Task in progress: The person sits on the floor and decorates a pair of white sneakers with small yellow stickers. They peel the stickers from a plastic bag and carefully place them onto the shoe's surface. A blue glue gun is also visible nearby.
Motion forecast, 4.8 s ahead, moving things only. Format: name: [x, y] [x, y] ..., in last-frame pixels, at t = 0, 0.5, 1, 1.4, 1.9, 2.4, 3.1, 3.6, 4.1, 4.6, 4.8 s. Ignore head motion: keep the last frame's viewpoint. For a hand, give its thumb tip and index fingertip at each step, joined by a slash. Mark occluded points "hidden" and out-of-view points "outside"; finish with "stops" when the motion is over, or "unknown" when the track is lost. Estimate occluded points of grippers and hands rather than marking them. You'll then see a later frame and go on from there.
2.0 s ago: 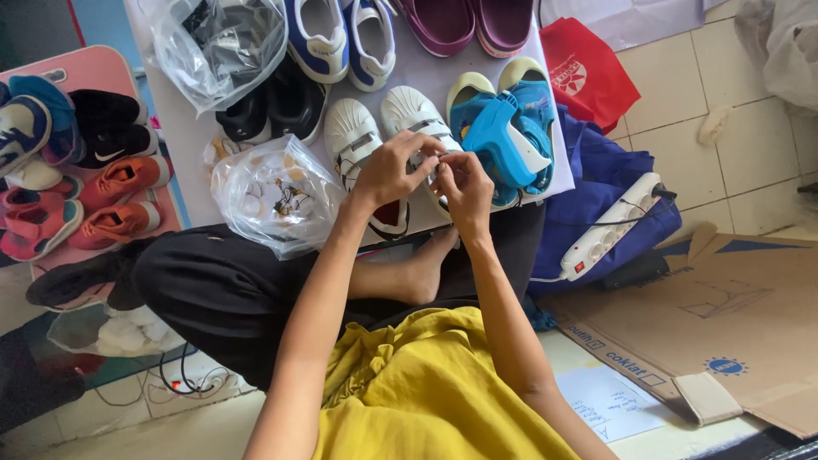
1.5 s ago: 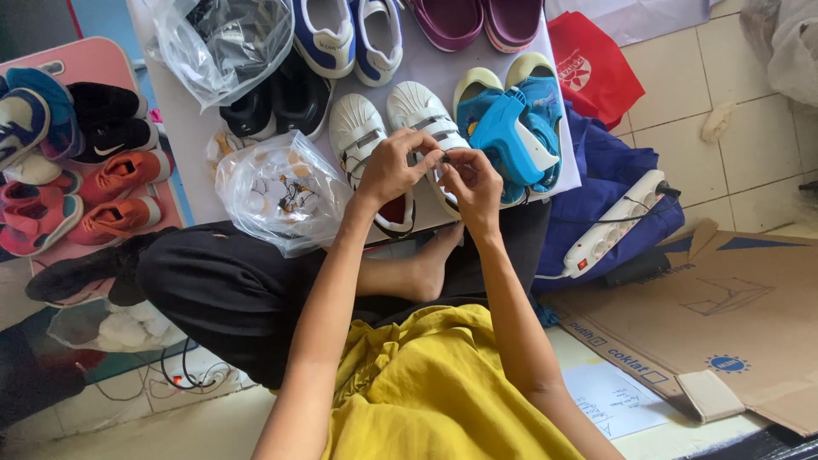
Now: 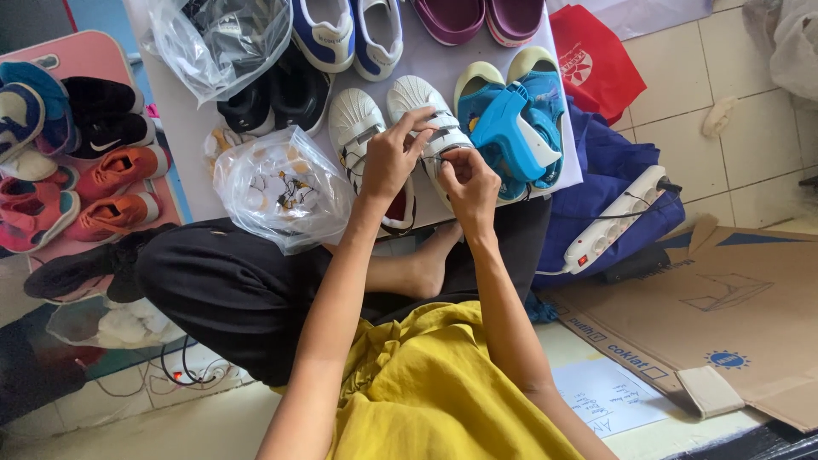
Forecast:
left hand: [430, 128]/[435, 112] [430, 135]/[431, 134] [432, 134]/[433, 138] [433, 133]/[431, 138] [432, 134]/[431, 139] [433, 135]/[434, 137] [403, 135]/[414, 130] [416, 132]/[416, 112] [415, 92]/[417, 89] [412, 103]/[409, 88] [409, 97]/[408, 86]

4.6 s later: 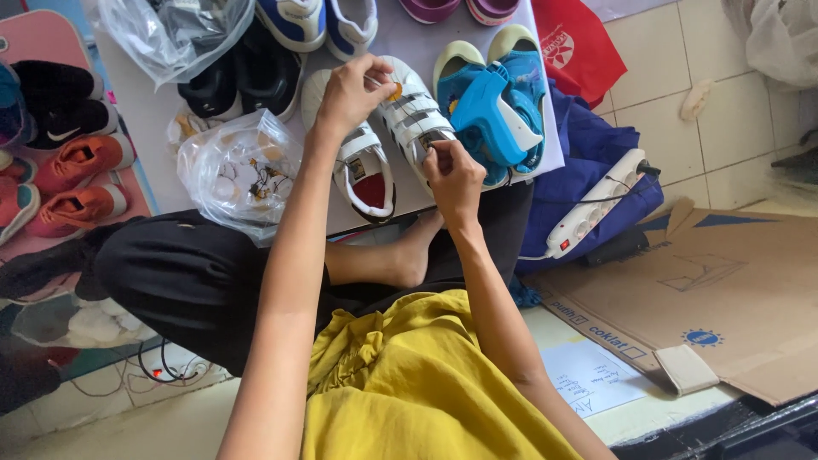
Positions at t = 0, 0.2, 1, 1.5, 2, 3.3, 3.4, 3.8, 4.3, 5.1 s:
round yellow tag with black string: [392, 91] [393, 92] [396, 92] [400, 97] [404, 99] [411, 108] stops
left hand: [393, 88]/[389, 71] [390, 81]/[388, 70] [427, 147]/[440, 140] [435, 147]/[437, 139] [432, 146]/[438, 134] [405, 133]/[416, 129] [406, 133]/[416, 130] [401, 133]/[412, 130] [401, 133]/[412, 132] [416, 141]/[418, 129]
right hand: [431, 154]/[435, 145] [432, 153]/[435, 146] [435, 149]/[433, 149] [436, 148]/[434, 146] [447, 146]/[452, 135] [447, 150]/[444, 144] stops

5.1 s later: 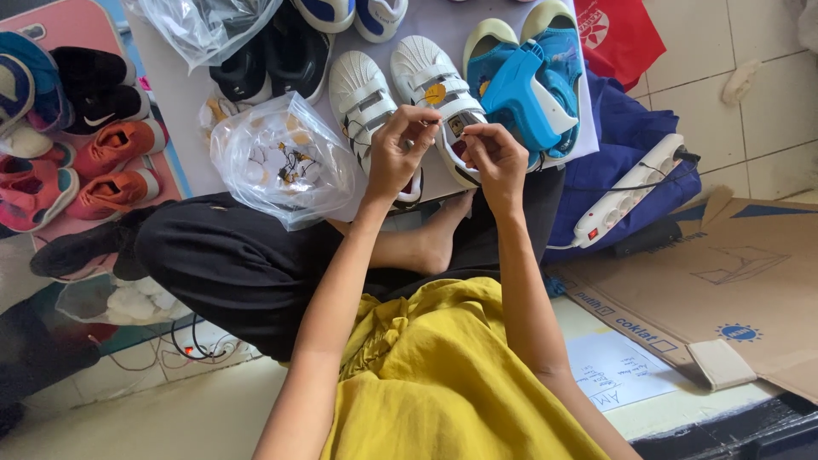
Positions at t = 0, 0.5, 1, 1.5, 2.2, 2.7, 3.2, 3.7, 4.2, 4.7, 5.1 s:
round yellow tag with black string: [435, 95] [433, 96] [434, 99] [433, 100] [433, 97] [435, 100] [435, 101] [435, 103] [432, 106] [428, 111] [424, 114]
left hand: [439, 126]/[441, 115] [439, 128]/[440, 120] [438, 128]/[438, 124] [431, 126]/[429, 125] [447, 135]/[446, 129] [453, 135]/[453, 130] [450, 136]/[447, 127] [445, 130]/[442, 121] [420, 128]/[416, 122] [433, 129]/[427, 123] [437, 133]/[432, 127]
right hand: [471, 138]/[467, 132] [469, 138]/[466, 131] [472, 139]/[469, 132] [471, 138]/[468, 131] [467, 138]/[463, 133] [464, 135]/[463, 141] [456, 139]/[457, 135] [458, 130]/[457, 123] [460, 129]/[457, 122] [437, 144]/[440, 137] [429, 145]/[433, 137]

